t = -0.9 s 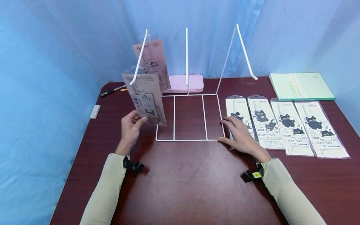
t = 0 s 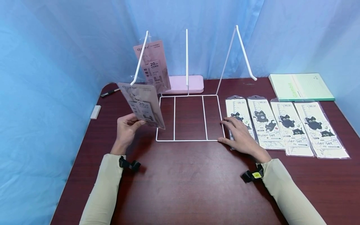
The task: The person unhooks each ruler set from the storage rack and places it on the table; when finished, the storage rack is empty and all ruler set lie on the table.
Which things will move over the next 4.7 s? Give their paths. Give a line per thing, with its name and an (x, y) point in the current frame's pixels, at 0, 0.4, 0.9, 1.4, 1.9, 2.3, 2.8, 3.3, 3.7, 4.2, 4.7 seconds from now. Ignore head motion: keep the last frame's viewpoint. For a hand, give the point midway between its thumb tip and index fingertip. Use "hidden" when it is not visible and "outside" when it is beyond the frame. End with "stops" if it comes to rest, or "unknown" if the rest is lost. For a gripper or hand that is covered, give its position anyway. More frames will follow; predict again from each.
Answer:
gray packaged ruler set: (143, 106) (141, 108) (122, 106) (103, 96) (118, 96) (127, 102) (132, 109) (135, 114) (137, 115) (141, 116) (140, 117)
left hand: (149, 118) (148, 118) (136, 119) (118, 116) (120, 111) (125, 113) (129, 118) (132, 121) (134, 123) (135, 125) (135, 129)

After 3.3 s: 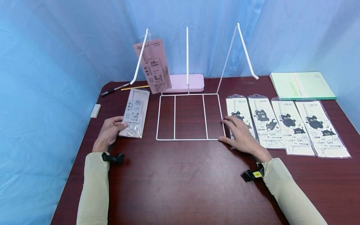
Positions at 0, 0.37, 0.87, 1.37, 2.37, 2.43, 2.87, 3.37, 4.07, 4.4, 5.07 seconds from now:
gray packaged ruler set: (135, 114) (137, 114) (141, 116) (140, 116) (147, 118) stops
pink packaged ruler set: (154, 66) (154, 66) (154, 66) (154, 66) (154, 66) (154, 66) (154, 66) (153, 66) (152, 70) (151, 73) (149, 76)
left hand: (132, 120) (134, 122) (135, 124) (135, 128) (146, 95) (148, 93) (155, 87) (160, 83) (159, 86) (158, 89) (156, 92)

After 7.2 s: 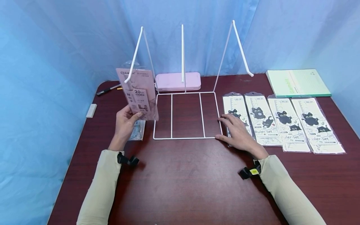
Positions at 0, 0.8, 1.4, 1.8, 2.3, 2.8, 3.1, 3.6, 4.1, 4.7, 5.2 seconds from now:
pink packaged ruler set: (139, 95) (138, 100) (136, 103) (135, 105) (132, 108) (114, 104) (97, 99) (97, 95) (106, 98) (110, 111) (112, 115)
left hand: (146, 108) (146, 112) (144, 115) (143, 117) (141, 119) (130, 117) (117, 115) (112, 111) (110, 112) (109, 120) (111, 122)

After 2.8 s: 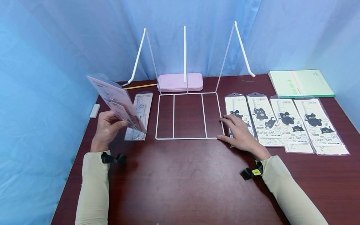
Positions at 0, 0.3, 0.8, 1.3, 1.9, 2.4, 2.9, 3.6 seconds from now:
pink packaged ruler set: (118, 104) (101, 99) (101, 95) (110, 98) (113, 111) (115, 115) (118, 116) (119, 117)
left hand: (133, 117) (120, 115) (115, 111) (113, 112) (112, 120) (114, 123) stops

